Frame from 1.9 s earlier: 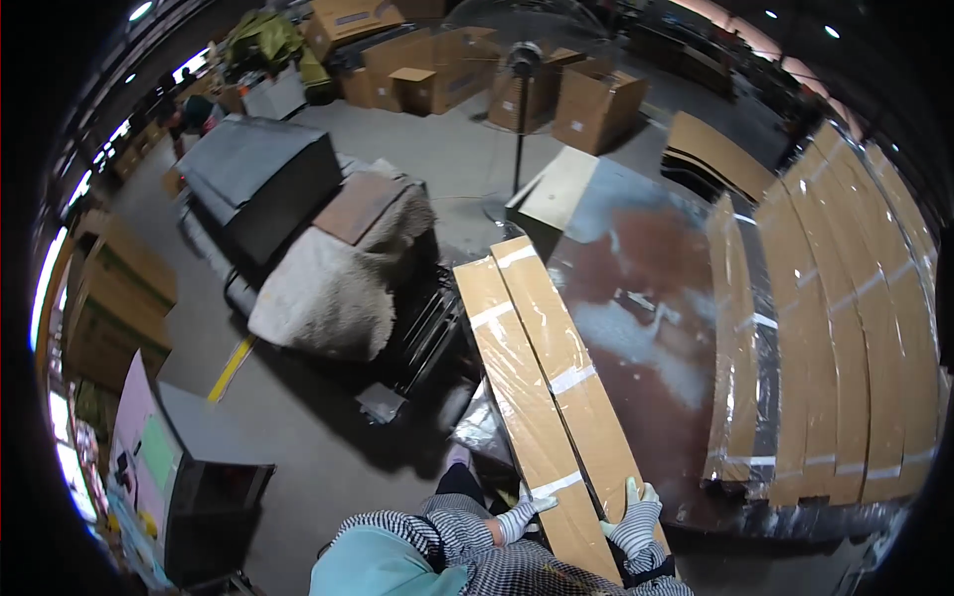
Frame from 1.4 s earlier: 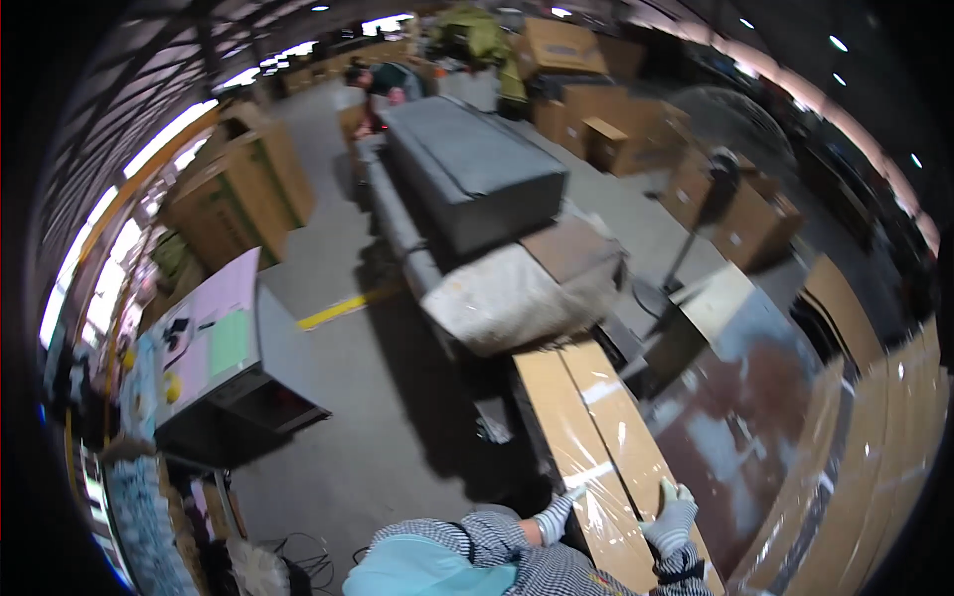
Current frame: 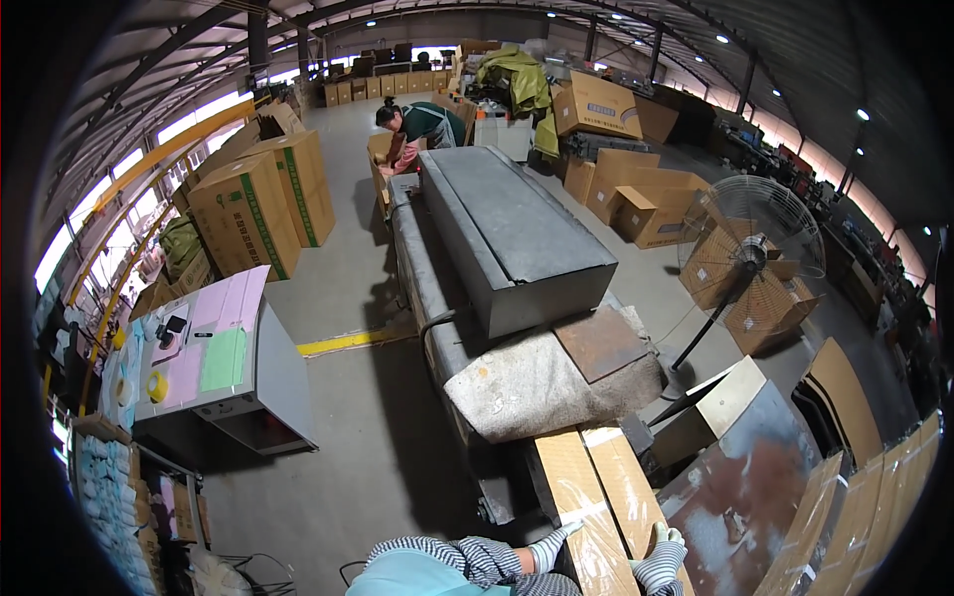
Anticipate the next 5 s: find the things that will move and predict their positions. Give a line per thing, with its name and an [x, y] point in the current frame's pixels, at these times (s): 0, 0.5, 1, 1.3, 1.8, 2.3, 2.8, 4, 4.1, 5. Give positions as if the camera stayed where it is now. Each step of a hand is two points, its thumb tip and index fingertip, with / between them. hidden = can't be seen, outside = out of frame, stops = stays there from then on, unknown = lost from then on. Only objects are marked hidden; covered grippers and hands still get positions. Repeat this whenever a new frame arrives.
long plastic-wrapped cardboard pack: [578, 502] [583, 495] [651, 518] [653, 522] [653, 522] hidden hidden hidden hidden hidden
long plastic-wrapped cardboard pack: [628, 492] [629, 483] [684, 493] [684, 493] [684, 493] hidden hidden hidden hidden hidden
long plastic-wrapped cardboard pack: [812, 529] [812, 529] [812, 529] [810, 578] [787, 592] [758, 574] [732, 588] [609, 568] [597, 569] [584, 513]
long plastic-wrapped cardboard pack: [764, 578] [764, 578] [764, 578] [764, 578] [764, 578] [775, 571] [744, 590] [627, 553] [619, 550] [631, 492]
left hand: [576, 522]/[585, 533] [569, 496]/[579, 501] [603, 515]/[601, 526] outside outside outside outside outside outside [587, 553]/[590, 556]
right hand: [623, 564]/[661, 529] [619, 533]/[651, 498] [702, 571]/[729, 564] unknown

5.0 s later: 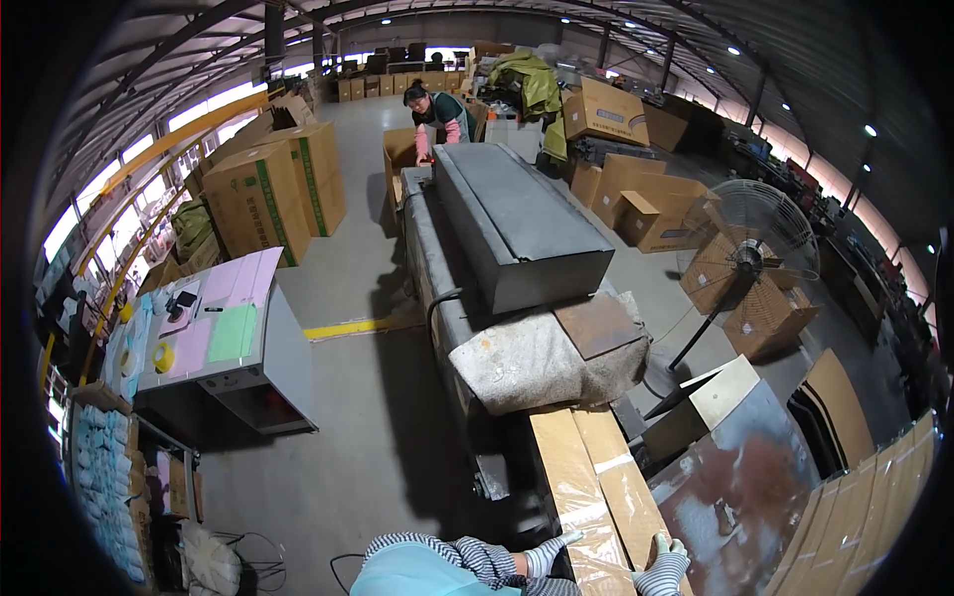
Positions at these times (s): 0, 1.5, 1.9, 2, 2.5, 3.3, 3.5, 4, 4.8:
long plastic-wrapped cardboard pack: hidden hidden [843, 560] [838, 551] [723, 538] [647, 568] [639, 566] [570, 526] [571, 486]
long plastic-wrapped cardboard pack: hidden hidden hidden hidden [780, 535] [688, 572] [675, 569] [613, 523] [616, 476]
left hand: [577, 535]/[580, 540] outside unknown

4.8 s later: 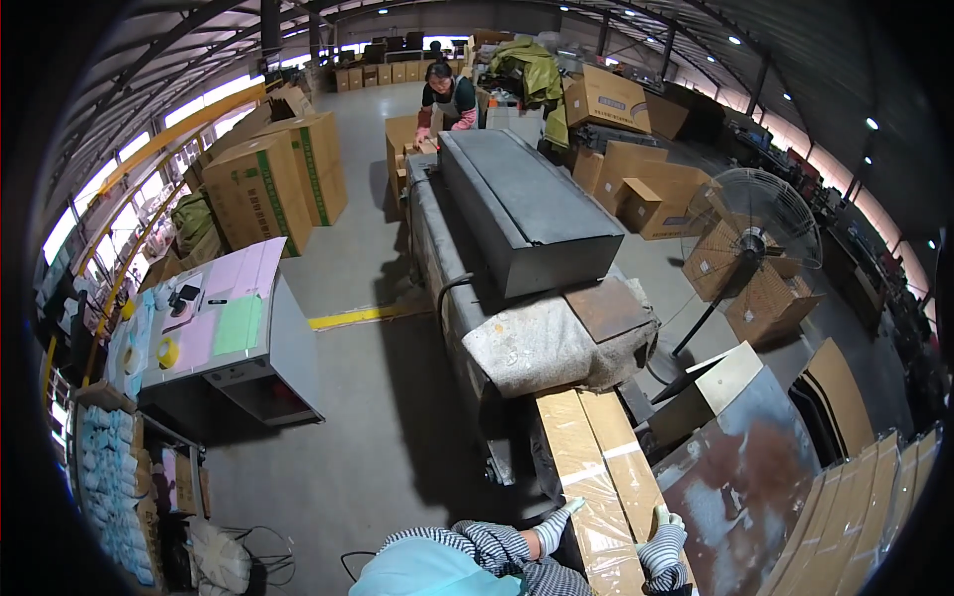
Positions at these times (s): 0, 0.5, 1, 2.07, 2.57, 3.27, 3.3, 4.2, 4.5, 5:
long plastic-wrapped cardboard pack: [625, 459] [626, 459] [636, 443] hidden hidden hidden hidden hidden hidden hidden
long plastic-wrapped cardboard pack: [852, 567] [852, 567] [852, 567] [824, 574] [817, 531] [699, 574] [691, 573] [597, 524] [574, 519] [580, 477]
long plastic-wrapped cardboard pack: [829, 571] [829, 571] [829, 571] outside [820, 579] [716, 578] [712, 577] [643, 524] [619, 500] [624, 467]
left hand: [577, 497]/[582, 504] [579, 489]/[578, 496] [554, 426]/[574, 431] outside [772, 592]/outside outside outside outside [578, 564]/[557, 551] [581, 515]/[567, 516]
right hand: [624, 544]/[662, 509] [620, 534]/[659, 499] [638, 451]/[657, 430] unknown

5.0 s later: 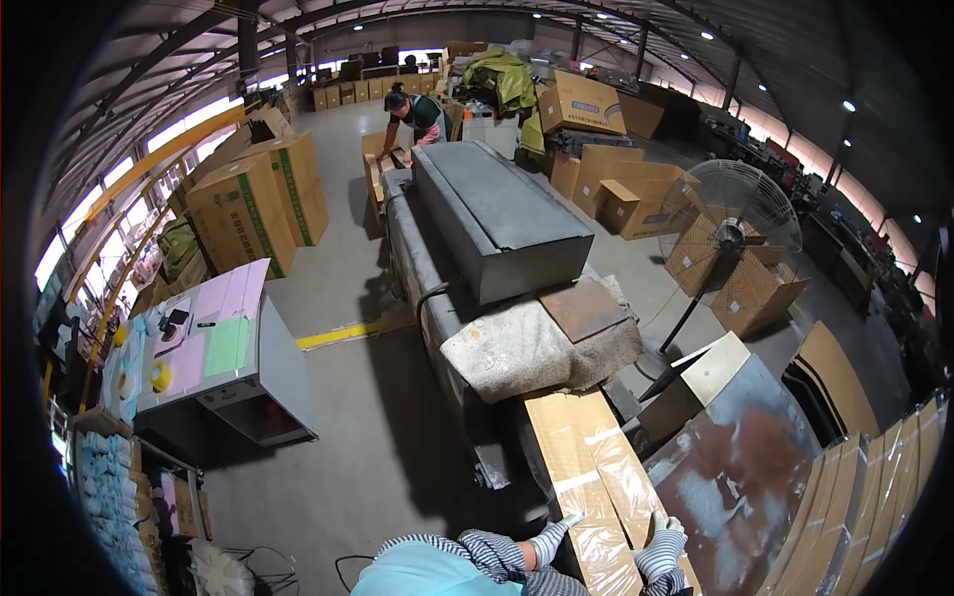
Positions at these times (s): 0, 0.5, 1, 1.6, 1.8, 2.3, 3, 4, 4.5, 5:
long plastic-wrapped cardboard pack: [574, 477] [575, 468] [575, 461] [592, 433] [618, 455] hidden hidden hidden hidden hidden
long plastic-wrapped cardboard pack: [617, 465] [619, 459] [618, 454] [657, 444] [664, 439] hidden hidden hidden hidden hidden
bunch of long plastic-wrapped packs: hidden hidden hidden hidden hidden hidden hidden hidden [829, 567] [741, 517]
left hand: [575, 513]/[563, 516] [575, 502]/[565, 510] [575, 489]/[563, 498] [564, 429]/[574, 439] [611, 487]/[618, 503] [816, 534]/[813, 541] unknown
right hand: [623, 551]/[659, 514] [621, 538]/[659, 501] [620, 527]/[657, 490] [618, 436]/[642, 410] [647, 506]/[669, 489] unknown

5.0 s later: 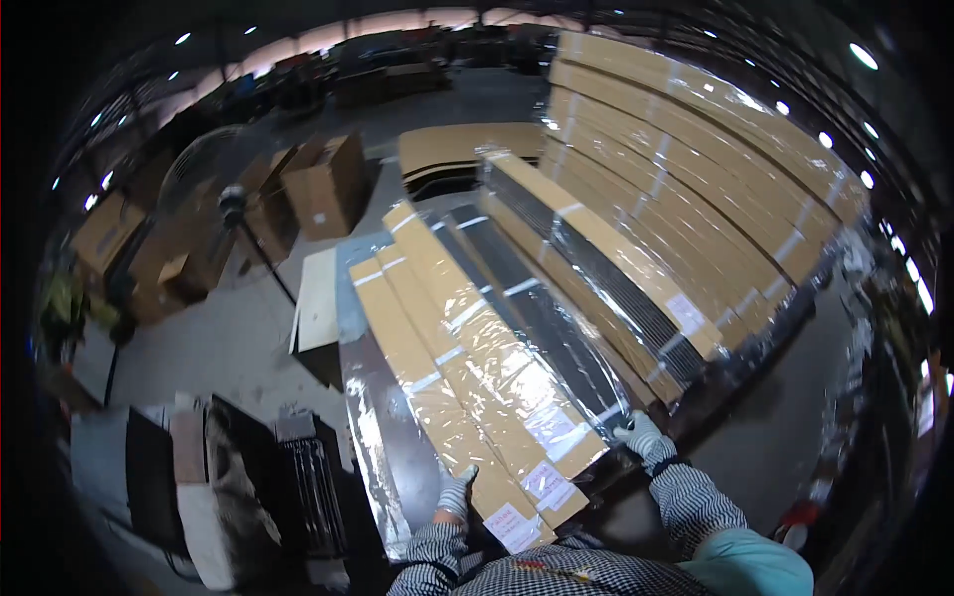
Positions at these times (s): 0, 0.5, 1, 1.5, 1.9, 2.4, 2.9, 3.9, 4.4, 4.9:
left hand: [474, 470]/[446, 453] [452, 495]/[441, 494] outside outside outside unknown
right hand: [614, 434]/[628, 415] [603, 397]/[602, 382] [432, 575]/[413, 568] outside outside unknown

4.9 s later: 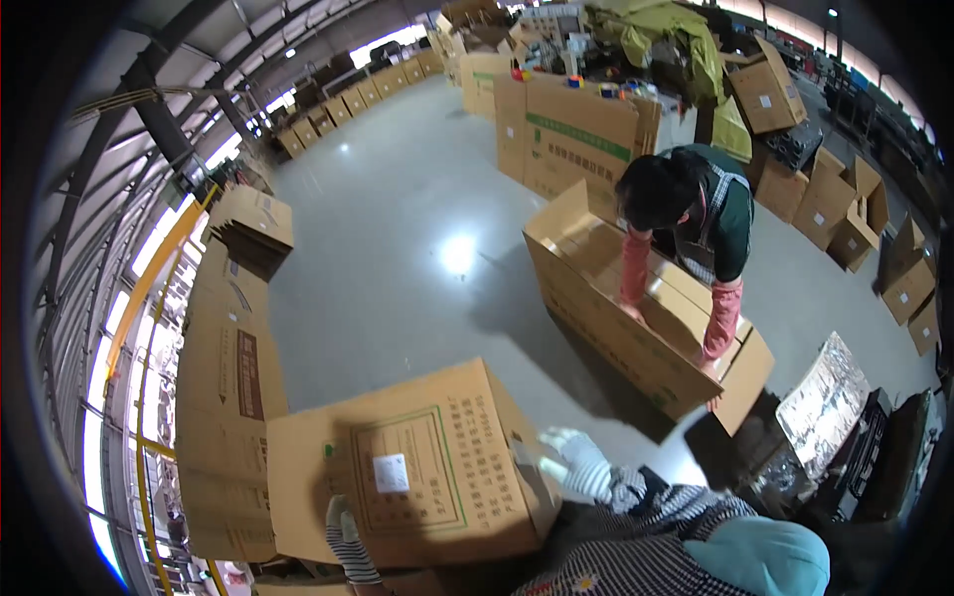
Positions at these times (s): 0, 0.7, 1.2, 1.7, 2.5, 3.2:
large green-printed cardboard carton: [410, 469] [411, 466] [405, 465] [427, 459] [474, 435] [542, 406]
left hand: [337, 514]/[330, 498] [372, 482]/[347, 464] [367, 482]/[343, 465] [311, 516]/[305, 507] [279, 529]/[294, 515] [421, 460]/[433, 456]
right hand: [540, 464]/[541, 436] [480, 517]/[472, 484] [478, 516]/[471, 482] [546, 474]/[553, 439] [650, 436]/[665, 411] [719, 399]/[709, 397]

